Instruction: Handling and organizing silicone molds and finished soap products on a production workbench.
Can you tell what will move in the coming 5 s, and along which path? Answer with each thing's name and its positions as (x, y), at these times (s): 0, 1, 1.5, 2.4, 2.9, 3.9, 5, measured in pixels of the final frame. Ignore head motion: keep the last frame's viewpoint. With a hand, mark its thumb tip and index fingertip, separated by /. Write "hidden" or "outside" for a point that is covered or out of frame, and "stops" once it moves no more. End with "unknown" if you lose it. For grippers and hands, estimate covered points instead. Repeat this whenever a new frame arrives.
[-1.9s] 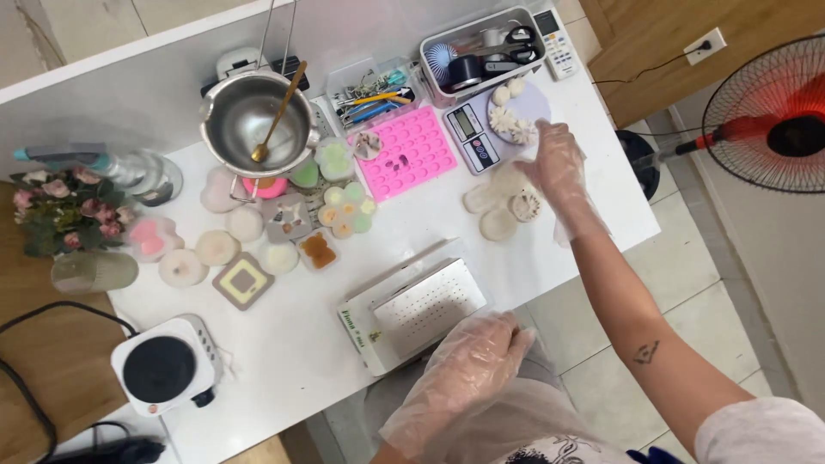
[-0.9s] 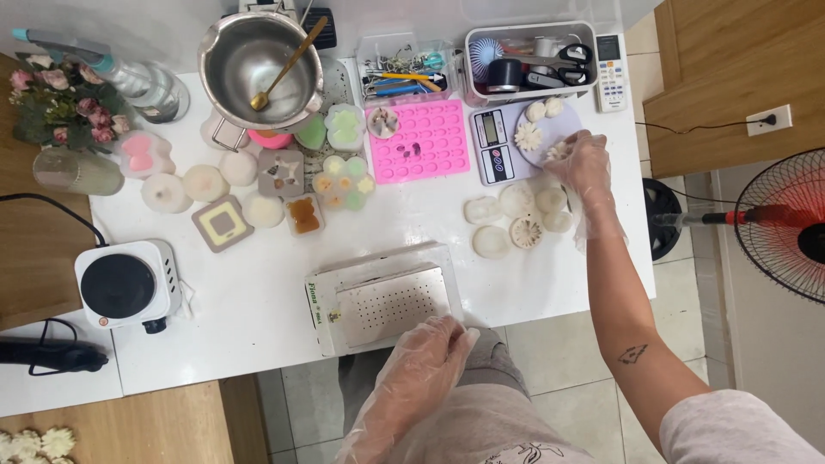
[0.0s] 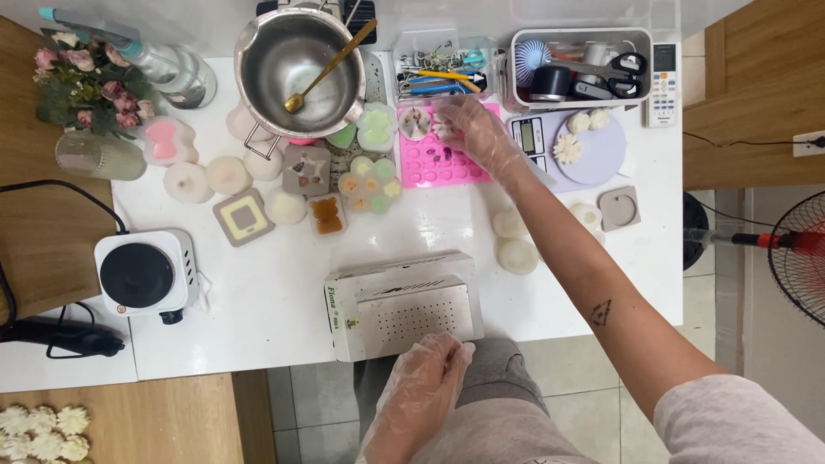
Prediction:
white flower-shaped soap: (569, 148) (569, 148) (571, 162) (472, 122) (475, 112) stops
left hand: (468, 349)/(458, 360) (486, 356)/(471, 366) (485, 362)/(469, 370) (466, 353)/(455, 366) (459, 351)/(449, 359) (275, 245)/(242, 233) (328, 165)/(300, 148)
right hand: (450, 143)/(438, 109) (548, 162)/(605, 147) (557, 169)/(590, 156) (466, 137)/(479, 106) (476, 135)/(494, 104) (553, 211)/(562, 200) (553, 268)/(563, 261)

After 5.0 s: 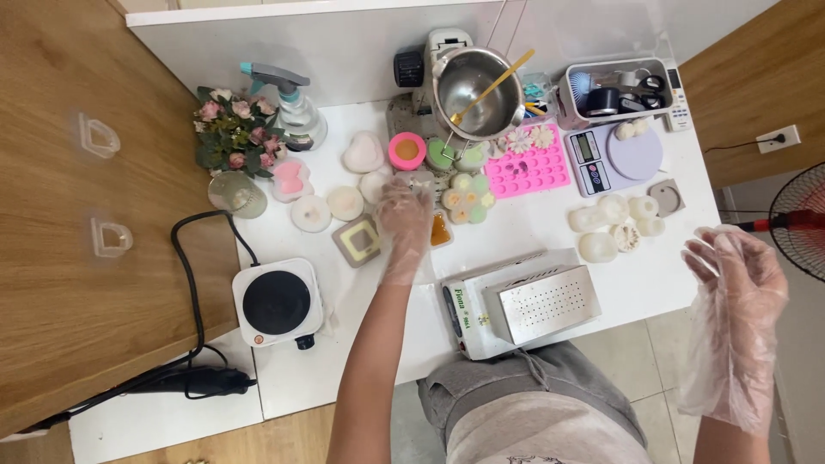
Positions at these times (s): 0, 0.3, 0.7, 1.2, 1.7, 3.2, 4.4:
gray star silicone mold: hidden hidden hidden (417, 192) (442, 221) (700, 334) (695, 308)
star soap with seashells: hidden hidden hidden hidden (447, 224) (739, 354) (726, 320)
left hand: (427, 192)/(395, 180) (430, 180)/(391, 169) (432, 183)/(394, 167) (420, 181)/(407, 177) (430, 203)/(419, 200) (741, 322)/(701, 284) (750, 312)/(709, 270)
right hand: (726, 239)/(728, 233) (731, 236)/(732, 231) (699, 230)/(697, 224) (693, 235)/(691, 230) (643, 233)/(627, 226) (727, 286)/(683, 267) (726, 246)/(692, 233)

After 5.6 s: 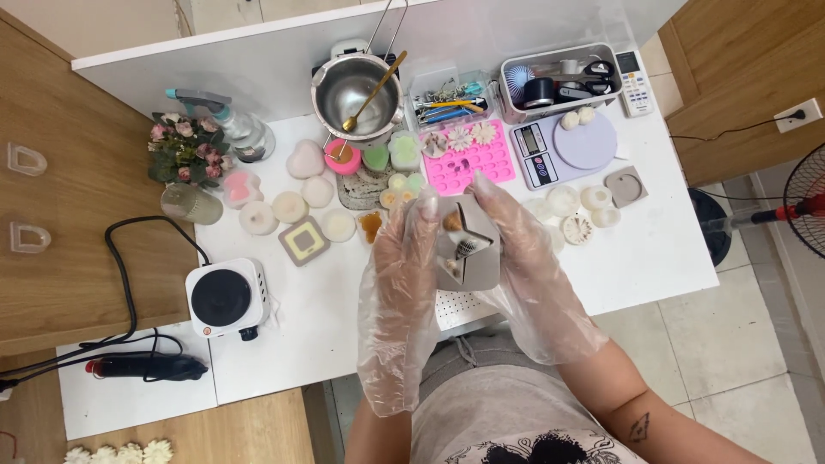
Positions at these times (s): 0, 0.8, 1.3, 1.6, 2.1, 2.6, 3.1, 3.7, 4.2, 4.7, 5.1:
gray star silicone mold: (454, 242) (449, 234) (456, 232) (456, 230) (457, 232) (468, 232) (465, 238) (458, 234) (454, 228) stops
star soap with seashells: (460, 241) (453, 227) (456, 232) (456, 229) (456, 231) (468, 229) (464, 228) (459, 227) (457, 221) (455, 220) (448, 218)
left hand: (429, 202)/(448, 196) (424, 210)/(431, 210) (405, 197)/(416, 189) (418, 213)/(425, 202) (420, 214)/(429, 205) (424, 218)/(425, 204) (423, 221)/(429, 204) (423, 226)/(415, 207) (432, 225)/(424, 209) (423, 214)/(425, 215) (410, 220)/(415, 218)
right hand: (489, 186)/(467, 196) (466, 178)/(469, 204) (494, 186)/(473, 177) (488, 174)/(472, 186) (479, 196)/(469, 207) (503, 194)/(489, 192) (492, 195)/(484, 214) (485, 199)/(478, 209) (489, 203)/(468, 192) (489, 203)/(467, 188) (484, 203)/(456, 193)

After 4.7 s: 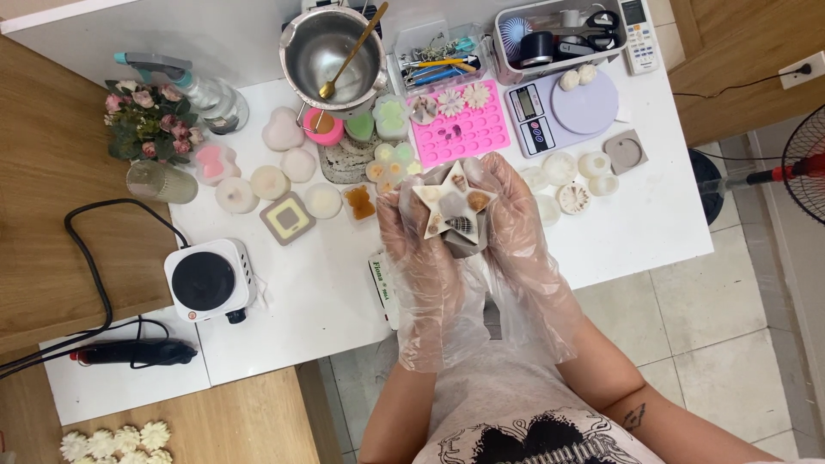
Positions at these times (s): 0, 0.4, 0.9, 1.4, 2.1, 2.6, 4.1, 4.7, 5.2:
gray star silicone mold: (447, 211) (444, 211) (450, 213) (450, 215) (451, 216) (453, 213) (432, 211) (369, 242) (358, 251)
star soap with seashells: (452, 204) (443, 202) (454, 206) (456, 209) (455, 209) (456, 206) (432, 240) (476, 156) (438, 145)
left hand: (416, 198)/(419, 197) (402, 204)/(408, 200) (412, 204)/(418, 209) (421, 208)/(417, 209) (420, 208)/(417, 213) (430, 203)/(422, 207) (448, 235)/(403, 217) (345, 244)/(340, 254) (334, 253)/(331, 265)
right hand: (490, 187)/(466, 167) (484, 186)/(453, 172) (484, 194)/(457, 185) (489, 193)/(470, 183) (487, 193)/(471, 184) (487, 192)/(489, 193) (437, 272)/(453, 219) (483, 170)/(492, 147) (443, 153)/(450, 130)

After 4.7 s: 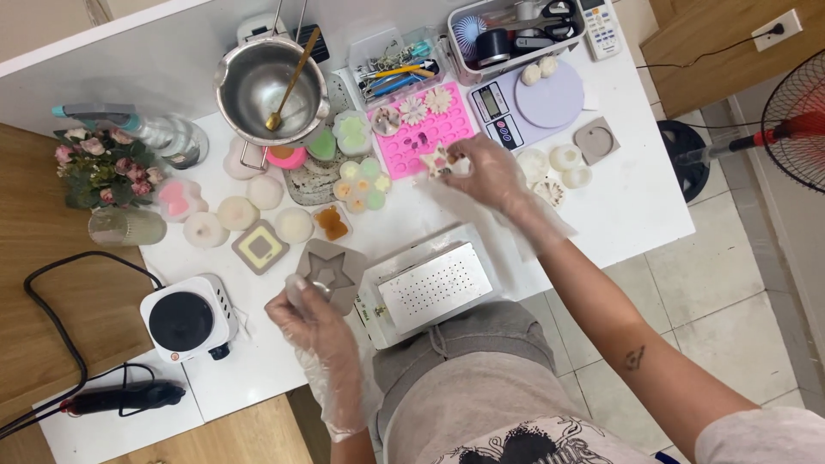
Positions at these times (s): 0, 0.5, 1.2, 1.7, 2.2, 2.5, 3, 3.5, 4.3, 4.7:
gray star silicone mold: (329, 275) (321, 289) (339, 257) (392, 239) (607, 186) (614, 187) (632, 149) stops
star soap with seashells: (438, 162) (402, 155) (396, 147) (404, 147) stops
left hand: (301, 283)/(300, 292) (293, 293)/(293, 303) (298, 272)/(300, 274) (353, 253)/(352, 255) (416, 265)/(408, 258) (388, 284)/(379, 279) unknown
right hand: (440, 182)/(446, 157) (402, 165)/(406, 142) (397, 165)/(405, 134) (483, 197)/(446, 203) (621, 198)/(616, 196) (635, 197)/(629, 205) (586, 153)/(592, 137) (310, 273)/(298, 258) (378, 220)/(373, 225) (400, 222)/(393, 228)

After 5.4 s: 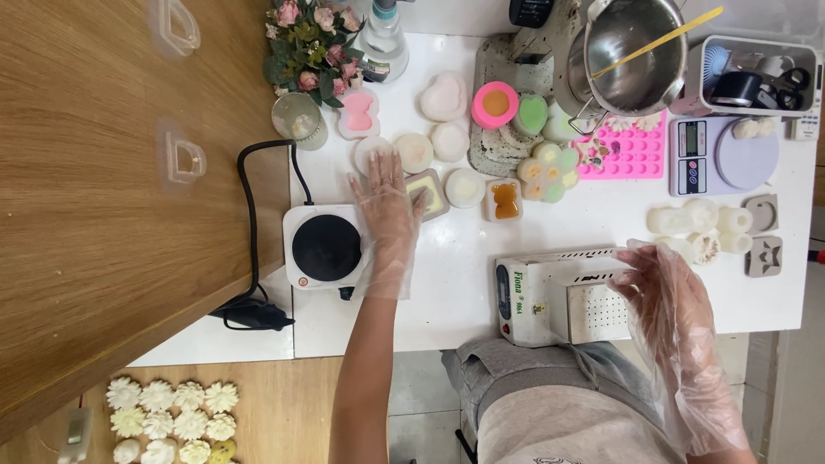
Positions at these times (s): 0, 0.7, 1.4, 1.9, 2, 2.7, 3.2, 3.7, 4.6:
left hand: (428, 195)/(391, 152) (454, 190)/(417, 148) (479, 183)/(451, 135) (486, 186)/(457, 135) (488, 181)/(457, 130) (490, 144)/(458, 90) (490, 137)/(463, 85) (488, 228)/(468, 180) (489, 239)/(468, 187)
right hand: (672, 252)/(643, 251) (678, 251)/(648, 249) (673, 246)/(643, 246) (677, 247)/(647, 247) (677, 246)/(647, 248) (696, 254)/(665, 250) (706, 255)/(674, 252) (701, 262)/(670, 258) (700, 271)/(668, 267)

